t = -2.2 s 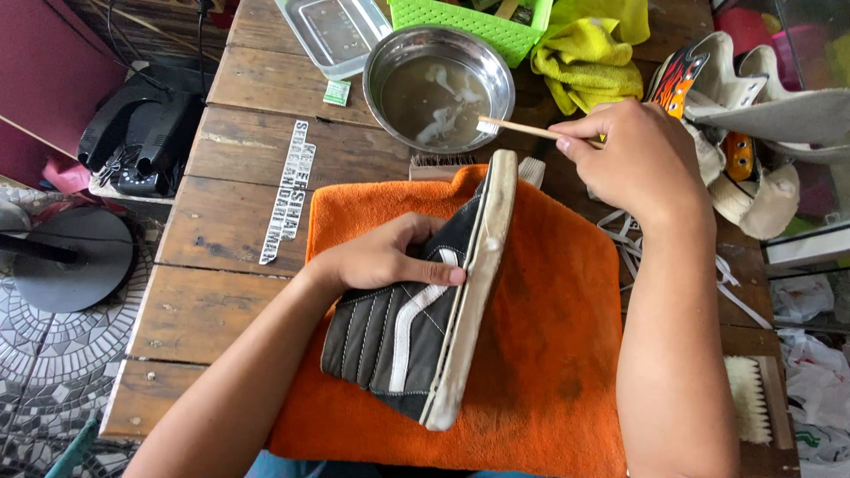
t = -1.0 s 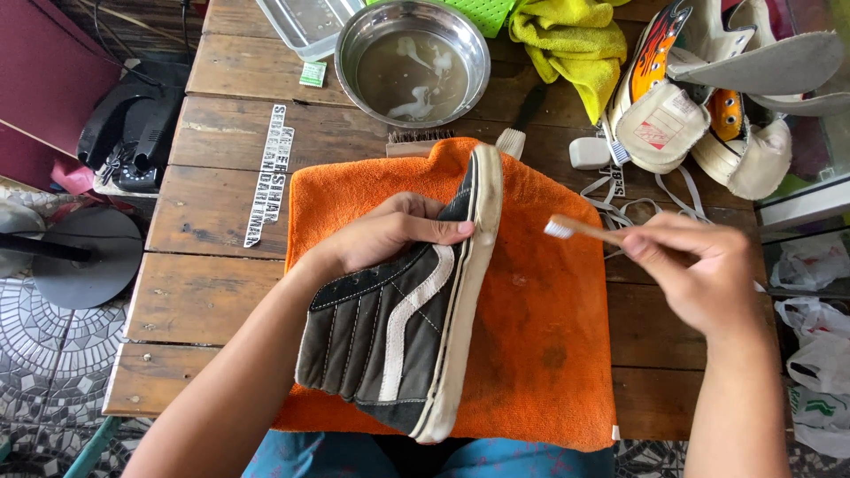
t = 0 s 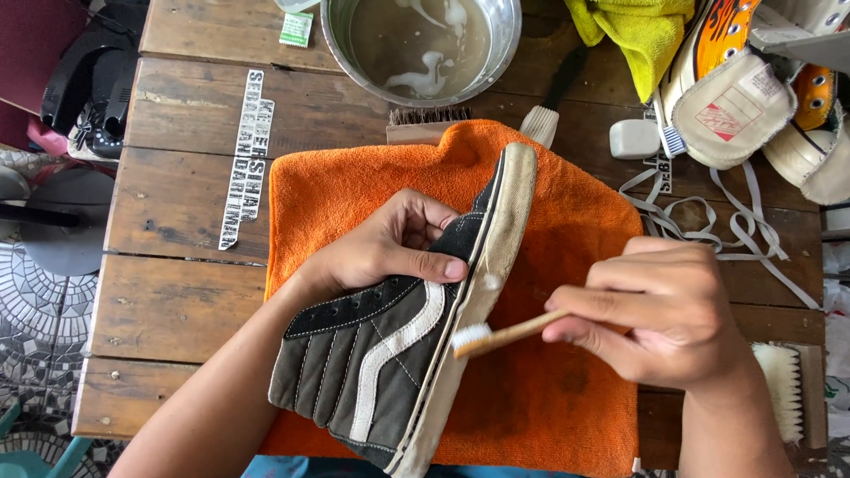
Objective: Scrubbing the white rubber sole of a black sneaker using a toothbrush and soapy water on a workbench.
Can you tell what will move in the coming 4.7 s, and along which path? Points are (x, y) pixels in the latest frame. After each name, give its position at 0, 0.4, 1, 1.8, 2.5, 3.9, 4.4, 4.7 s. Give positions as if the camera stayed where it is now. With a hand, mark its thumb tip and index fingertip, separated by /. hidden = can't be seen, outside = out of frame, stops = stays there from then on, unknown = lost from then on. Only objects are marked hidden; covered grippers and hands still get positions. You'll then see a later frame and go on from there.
wooden toothbrush: (547, 320) (573, 279) (574, 280) (554, 297) (580, 268) (535, 323) (558, 290) (552, 297)
right hand: (541, 329)/(545, 308) (566, 285)/(568, 270) (570, 283)/(575, 262) (551, 305)/(549, 289) (580, 265)/(588, 248) (527, 333)/(535, 312) (550, 293)/(564, 271) (547, 303)/(555, 286)

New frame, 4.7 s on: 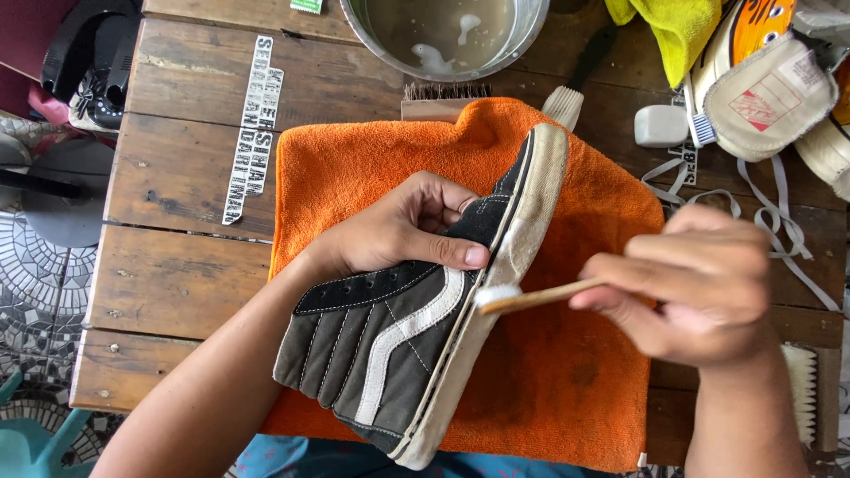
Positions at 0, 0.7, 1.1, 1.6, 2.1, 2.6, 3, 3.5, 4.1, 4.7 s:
wooden toothbrush: (574, 288) (555, 308) (528, 353) (581, 284) (524, 354) (551, 308) (553, 300) (570, 286) (508, 371) (574, 282)
right hand: (567, 295)/(577, 277) (547, 318)/(561, 299) (518, 362)/(542, 339) (569, 291)/(586, 277) (510, 362)/(531, 345) (553, 316)/(548, 311) (555, 305)/(552, 308) (562, 293)/(573, 279) (508, 363)/(525, 352) (565, 287)/(574, 281)

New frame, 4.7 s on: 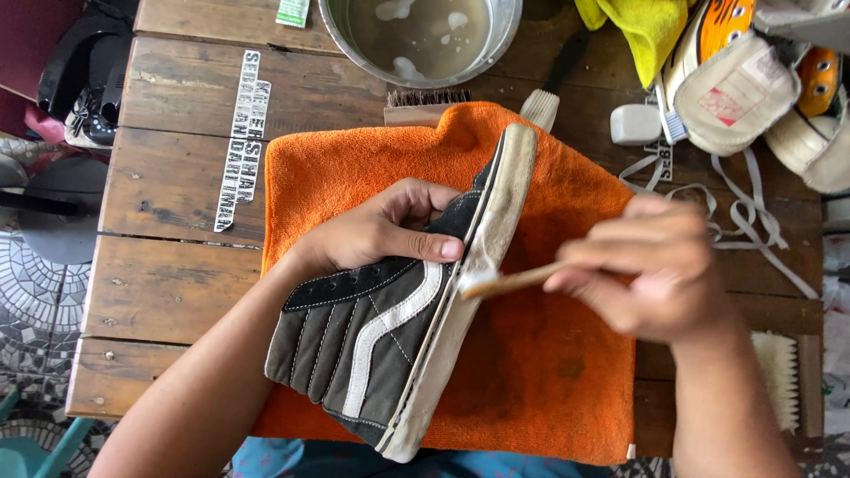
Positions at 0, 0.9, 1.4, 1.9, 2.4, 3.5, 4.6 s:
wooden toothbrush: (550, 274) (519, 318) (484, 387) (500, 347) (542, 287) (512, 319) (500, 353)
left hand: (463, 252)/(474, 253) (463, 254)/(456, 252) (463, 256)/(463, 256) (463, 255)/(466, 252) (463, 254)/(466, 253) (464, 255)/(468, 252) (464, 255)/(462, 254)
right hand: (542, 279)/(550, 273) (525, 318)/(522, 333) (480, 392)/(501, 382) (502, 351)/(502, 358) (539, 293)/(553, 282) (514, 321)/(517, 328) (499, 360)/(508, 360)

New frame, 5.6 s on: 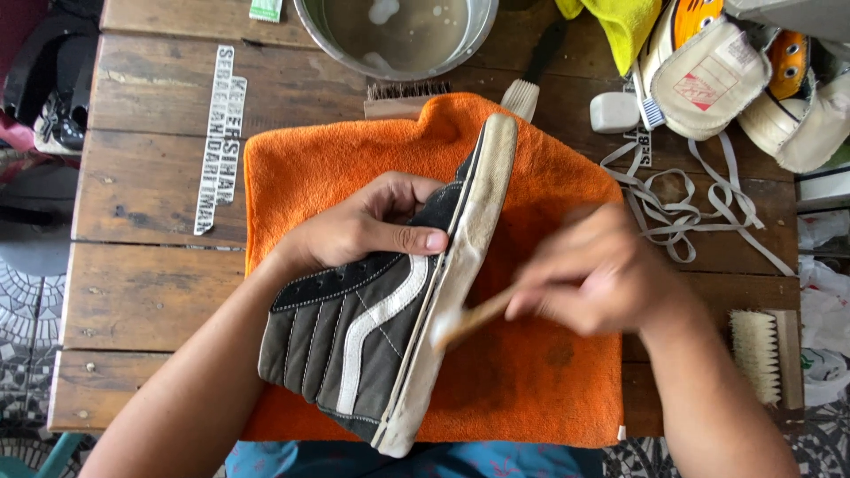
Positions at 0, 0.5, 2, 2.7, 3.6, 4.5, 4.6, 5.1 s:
wooden toothbrush: (506, 299) (492, 318) (519, 315) (575, 302) (516, 302) (520, 329) (525, 317) (516, 288)
left hand: (447, 245)/(443, 245) (447, 244)/(448, 244) (449, 247)/(445, 247) (452, 252)/(421, 254) (450, 257)/(448, 255) (449, 256)/(429, 255) (446, 258)/(423, 257) (451, 256)/(436, 255)
right hand: (505, 302)/(508, 309) (492, 324)/(495, 325) (519, 326)/(526, 312) (569, 320)/(568, 274) (498, 331)/(530, 297) (505, 361)/(531, 337) (510, 349)/(539, 323) (501, 314)/(524, 294)

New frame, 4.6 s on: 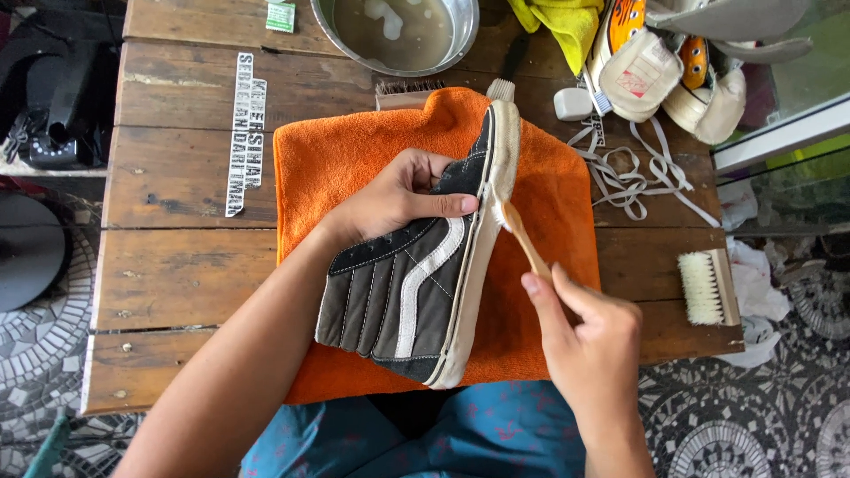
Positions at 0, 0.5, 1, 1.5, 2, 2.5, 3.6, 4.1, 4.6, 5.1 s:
black high-top sneaker with white stripe: (430, 258) (434, 256) (440, 263) (444, 264) (438, 261) (438, 257) (433, 260) (432, 257) (432, 256) (436, 238)
wooden toothbrush: (535, 259) (526, 236) (542, 257) (535, 267) (541, 236) (536, 276) (535, 302) (524, 329) (521, 335) (656, 174)
left hand: (475, 208)/(455, 211) (478, 207)/(464, 209) (485, 214)/(462, 217) (489, 215)/(473, 218) (481, 209)/(475, 210) (481, 211)/(457, 213) (473, 207)/(473, 206) (474, 204)/(473, 206) (474, 205)/(471, 205) (475, 184)/(469, 194)
right hand: (527, 284)/(545, 265) (518, 256)/(531, 243) (535, 282)/(546, 265) (528, 291)/(539, 272) (539, 254)/(544, 239) (531, 296)/(539, 267) (540, 302)/(522, 298) (526, 329)/(518, 319) (518, 332)/(512, 324) (623, 190)/(630, 154)

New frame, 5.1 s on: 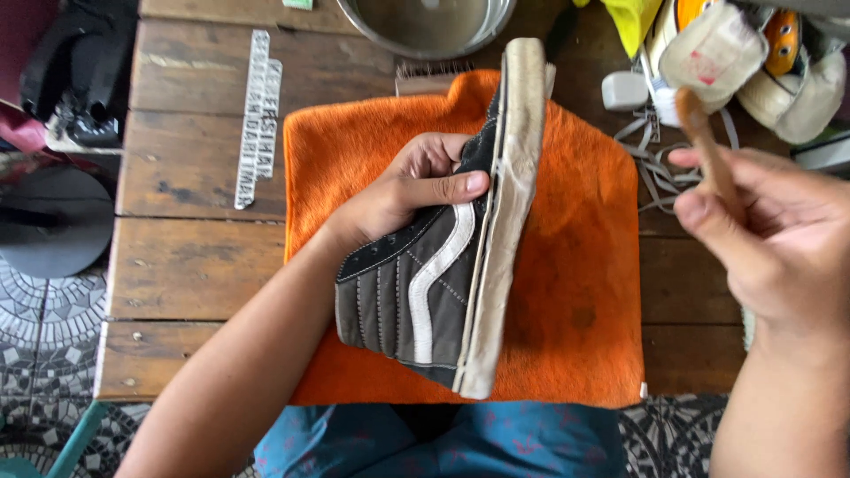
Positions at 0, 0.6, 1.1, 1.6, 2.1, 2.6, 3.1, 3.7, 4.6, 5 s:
wooden toothbrush: (719, 175) (523, 2) (494, 9) (490, 15) (493, 13) (502, 8) (505, 5) (504, 4) outside outside
left hand: (489, 183)/(484, 194) (481, 160)/(509, 164) (494, 186)/(510, 199) (493, 186)/(500, 201) (495, 183)/(502, 193) (494, 190)/(497, 198) (496, 191)/(498, 200) (496, 189)/(498, 199) (490, 189)/(484, 201) (490, 190)/(482, 201)
right hand: (674, 193)/(687, 150) (537, 18)/(518, 10) (502, 14)/outside (505, 17)/(494, 8) (519, 24)/(501, 8) (529, 25)/(513, 7) (533, 17)/(523, 3) (536, 11)/(524, 17) outside outside

